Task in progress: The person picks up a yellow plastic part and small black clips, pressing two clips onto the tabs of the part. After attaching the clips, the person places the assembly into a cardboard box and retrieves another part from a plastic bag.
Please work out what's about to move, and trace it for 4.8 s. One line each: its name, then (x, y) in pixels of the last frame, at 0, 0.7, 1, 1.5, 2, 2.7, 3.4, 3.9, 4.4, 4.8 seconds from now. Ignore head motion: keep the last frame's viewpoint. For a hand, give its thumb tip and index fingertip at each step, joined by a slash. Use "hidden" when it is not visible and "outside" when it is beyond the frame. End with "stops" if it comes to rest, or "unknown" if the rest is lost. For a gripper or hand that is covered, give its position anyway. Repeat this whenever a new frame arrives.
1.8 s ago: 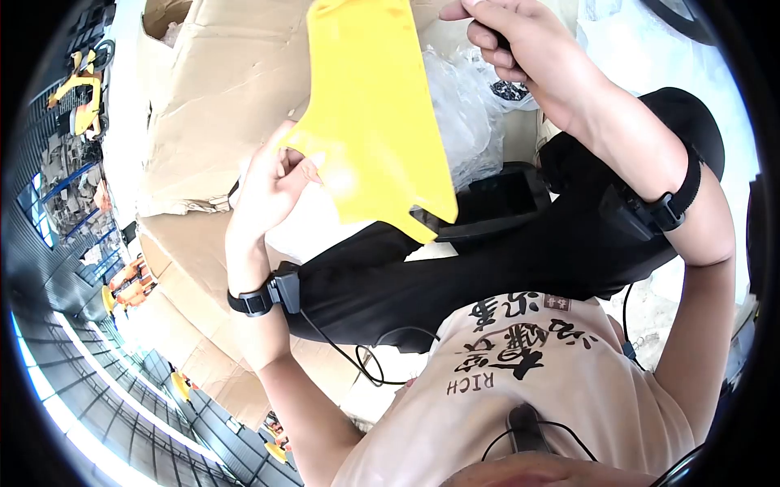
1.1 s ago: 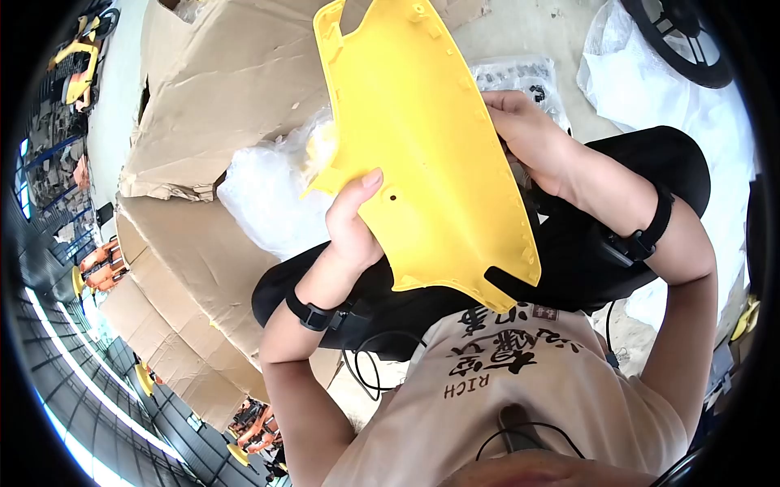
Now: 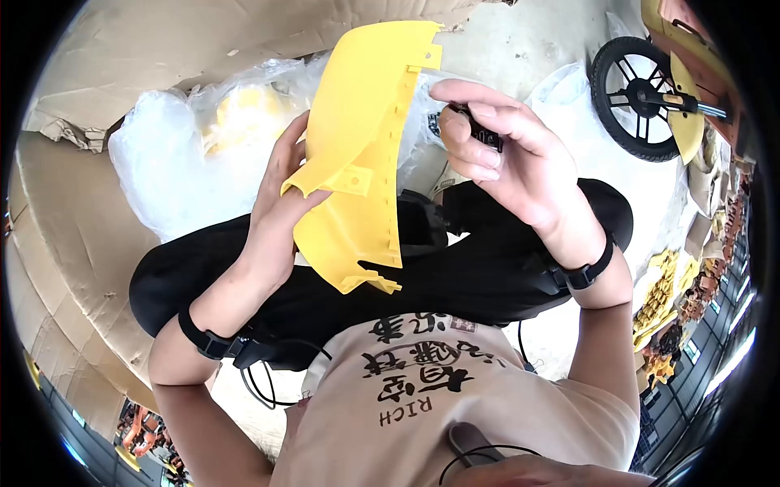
yellow plastic panel: (356, 152) (363, 154) (367, 158) (370, 158) (384, 161) (378, 170) (363, 168) (353, 167) (366, 189) (366, 200)
small black clip: (458, 110) (475, 88) (480, 92) (476, 98) (470, 115) (468, 97) (419, 55) (387, 33) hidden hidden
small black clip: hidden hidden hidden hidden hidden hidden (471, 121) (445, 137) (410, 188) (395, 178)
handful of black clips: (485, 134) hidden hidden hidden hidden hidden (486, 146) (474, 162) (460, 181) (454, 181)
left hand: (327, 181)/(313, 115) (333, 182)/(315, 107) (341, 186)/(320, 102) (345, 188)/(324, 100) (338, 204)/(341, 106) (342, 208)/(341, 111) unknown
right hand: (489, 99)/(437, 89) (498, 96)/(460, 98) (501, 104)/(476, 103) (498, 109)/(474, 108) (486, 119)/(469, 122) (493, 95)/(450, 111) (488, 91)/(431, 111) (465, 126)/(408, 103) (421, 198)/(396, 172) (410, 184)/(387, 159)

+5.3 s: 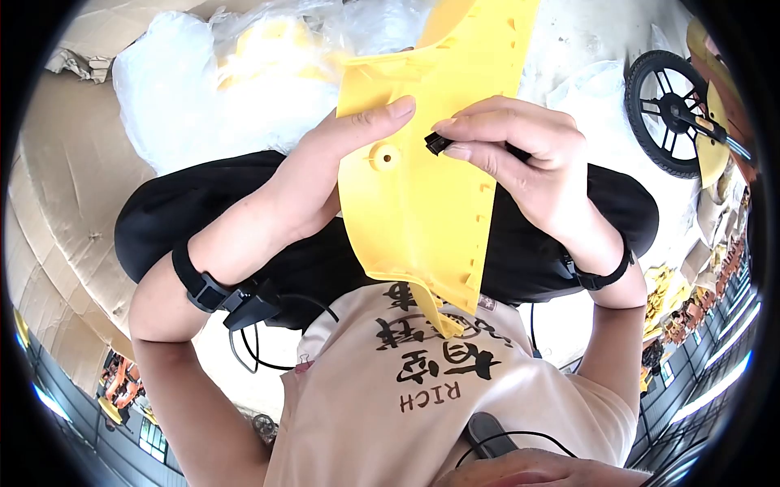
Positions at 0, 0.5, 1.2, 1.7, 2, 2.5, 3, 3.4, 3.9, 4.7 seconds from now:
yellow plastic panel: (427, 158) (421, 162) (429, 163) (429, 161) (441, 152) (423, 155) (426, 131) (429, 126) (432, 120) (442, 124)
small black clip: hidden hidden (554, 14) (567, 18) (590, 44) (559, 27) (531, 15) (511, 8) (522, 17) (550, 39)
small black clip: (436, 142) (433, 142) (440, 131) (435, 140) (442, 134) (452, 123) (480, 95) (474, 121) (475, 122) (465, 141)
small black clip: hidden hidden hidden hidden hidden (427, 192) (405, 179) (405, 174) (411, 169) (413, 177)
left hand: (413, 100)/(421, 92) (402, 97)/(427, 115) (423, 139)/(413, 59) (433, 149)/(426, 60) (443, 168)/(431, 61) (416, 122)/(416, 64) (411, 113)/(392, 53) (414, 127)/(392, 52) (418, 130)/(401, 50) (406, 147)/(411, 55)
right hand: (461, 146)/(448, 128) (470, 160)/(457, 138) (456, 139)/(457, 116) (455, 144)/(452, 121) (448, 147)/(448, 123) (468, 127)/(462, 105) (505, 106)/(473, 87) (500, 118)/(467, 125) (501, 113)/(472, 139) (483, 133)/(479, 173)

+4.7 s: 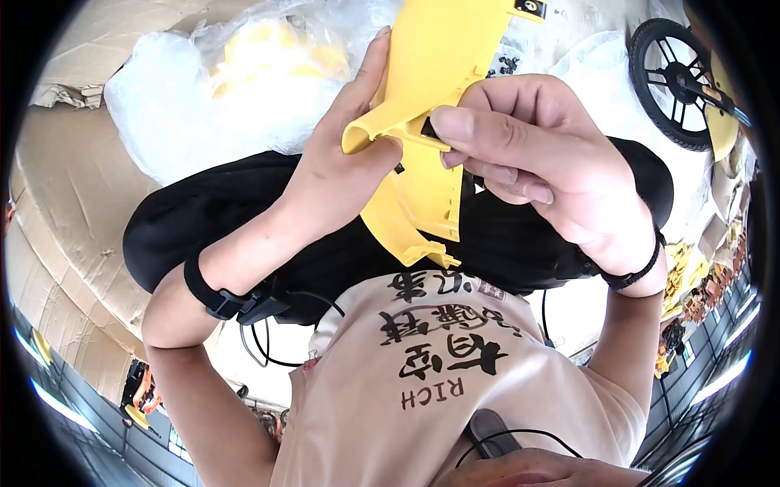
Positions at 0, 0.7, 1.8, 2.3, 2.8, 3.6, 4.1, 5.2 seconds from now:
yellow plastic panel: (424, 110) (401, 134) (378, 111) (383, 118) (384, 117) (377, 118) (368, 118) (374, 117)
small black clip: (430, 128) (403, 102) (361, 26) (349, 20) (339, 14) (328, 25) (333, 36) (325, 19)
small black clip: (399, 168) (383, 175) hidden (438, 108) (437, 136) (412, 138) hidden (400, 156)
handful of black clips: hidden hidden hidden (513, 115) (508, 122) (487, 139) (455, 152) (471, 95)
left hand: (389, 137)/(383, 43) (389, 128)/(370, 29) (351, 97)/(371, 93) (335, 78)/(365, 77) (342, 81)/(369, 81) (335, 82)/(359, 84) (329, 93)/(358, 94) (324, 82)/(351, 86)
right hand: (447, 117)/(452, 160) (422, 98)/(407, 128) (419, 158)/(415, 143) (447, 113)/(430, 94) (444, 142)/(432, 121) (413, 150)/(422, 141) (387, 163)/(402, 160) (485, 43)/(434, 57)

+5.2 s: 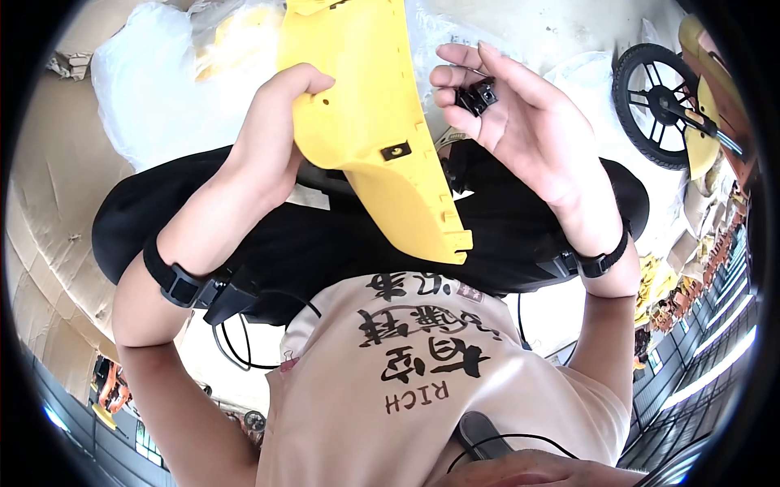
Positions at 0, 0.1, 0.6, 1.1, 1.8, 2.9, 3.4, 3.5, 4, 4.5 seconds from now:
yellow plastic panel: (372, 110) (377, 115) (378, 116) (392, 126) (391, 141) (379, 119) (349, 89) stops
small black clip: (338, 4) (347, 4) (364, 10) (382, 12) (394, 23) hidden outside (256, 0) (252, 2) (254, 11)
small black clip: (395, 151) (397, 161) (401, 174) (405, 198) (409, 213) (387, 164) (335, 107) stops
small black clip: hidden hidden hidden hidden hidden hidden (494, 125) (486, 138) (475, 175) (460, 172)
small black clip: hidden hidden hidden (462, 77) (443, 98) (356, 78) (319, 63) (317, 63) (318, 63) (309, 73)
handful of black clips: (475, 96) (476, 93) (495, 101) (496, 109) (497, 120) hidden (558, 116) (556, 122) (542, 145) (522, 159)
left hand: (327, 67)/(350, 76) (335, 72)/(360, 84) (345, 79)/(365, 84) (351, 76)/(379, 88) (361, 86)/(385, 95) (333, 68)/(364, 79) (284, 54)/(309, 51) (280, 56)/(306, 54) (281, 57)/(307, 56) (282, 61)/(298, 58)
right hand: (496, 48)/(443, 55) (498, 51)/(450, 48) (507, 42)/(448, 81) (464, 84)/(425, 66) (446, 117)/(427, 68) (470, 92)/(436, 86) (506, 139)/(487, 114) (504, 144)/(488, 125) (492, 176)/(484, 166) (480, 170)/(485, 174)

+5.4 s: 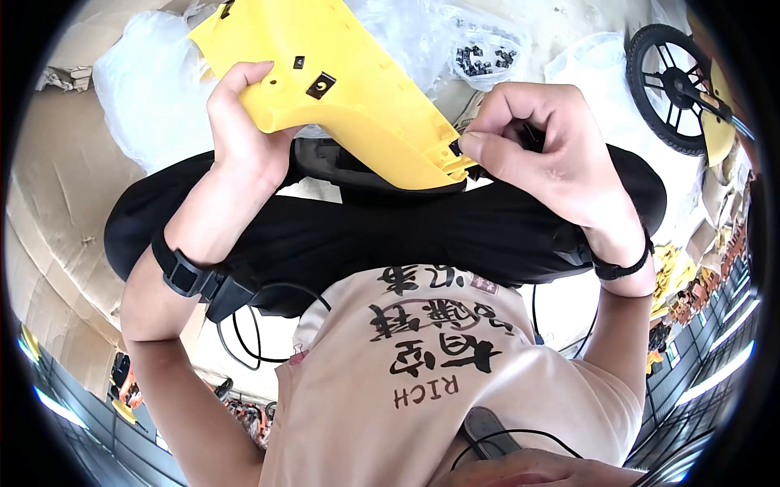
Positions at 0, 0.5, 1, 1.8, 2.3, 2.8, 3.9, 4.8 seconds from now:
yellow plastic panel: (339, 79) (336, 70) (329, 69) (324, 69) (323, 71) (332, 74) (343, 85) (417, 117)
small black clip: (227, 9) (222, 5) (215, 6) (217, 7) (226, 5) hidden hidden (430, 32)
small black clip: (321, 85) (317, 77) (306, 75) (307, 73) (309, 80) (299, 66) (300, 79) (433, 218)
small black clip: (457, 147) (457, 135) (443, 134) (432, 137) (417, 147) (444, 138) (433, 163) (465, 274)
small black clip: (299, 62) (295, 52) (290, 50) (287, 51) (288, 51) (304, 42) (316, 40) hidden
handful of black clips: (528, 135) (529, 122) (516, 125) (498, 130) (484, 146) hidden hidden hidden
left hand: (265, 57)/(281, 52) (262, 53)/(276, 46) (254, 52)/(268, 43) (251, 53)/(265, 45) (257, 48)/(266, 44) (260, 46)/(275, 41) (269, 45)/(288, 41) (393, 89)/(391, 37)
right hand: (471, 144)/(477, 150) (468, 126)/(474, 135) (457, 126)/(460, 138) (445, 131)/(451, 139) (431, 139)/(442, 141) (466, 133)/(416, 139) (452, 152)/(416, 151) (427, 52)/(429, 25)

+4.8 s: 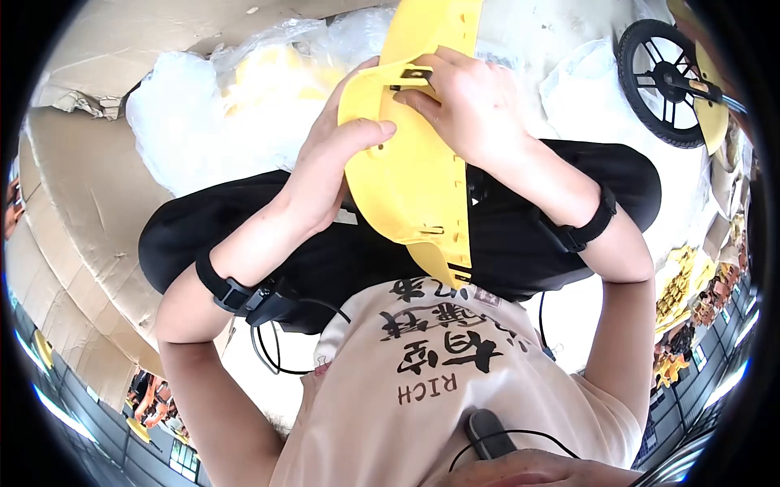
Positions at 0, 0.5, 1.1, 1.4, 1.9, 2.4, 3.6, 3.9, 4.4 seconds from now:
yellow plastic panel: (412, 146) (406, 187) (46, 267) (92, 309) hidden hidden hidden hidden hidden
small black clip: hidden (522, 11) (60, 196) hidden hidden hidden hidden hidden hidden
small black clip: (416, 74) (209, 137) (49, 277) hidden hidden hidden hidden hidden hidden
small black clip: (462, 275) (451, 298) hidden hidden hidden hidden hidden hidden hidden
small black clip: hidden hidden (563, 8) (575, 18) (620, 9) hidden hidden hidden hidden
handful of black clips: hidden hidden hidden hidden hidden (611, 74) (562, 66) (512, 77) hidden
yellow part in clear plastic bag: (275, 80) (275, 80) (275, 80) (275, 80) (275, 80) (275, 80) (265, 51) (358, 10) (448, 46)
left hand: (388, 125)/(388, 80) (393, 159)/(385, 60) (46, 329)/(39, 276) (94, 339)/(94, 325) (62, 340)/(59, 325) (634, 341)/(636, 340) (179, 23)/(179, 22) unknown
right hand: (417, 90)/(417, 66) (421, 98)/(416, 88) (569, 10)/outside (587, 19)/outside (641, 17)/outside (614, 24)/(579, 9) (558, 35)/(525, 23) (504, 49)/(470, 45) (468, 97)/(458, 96)

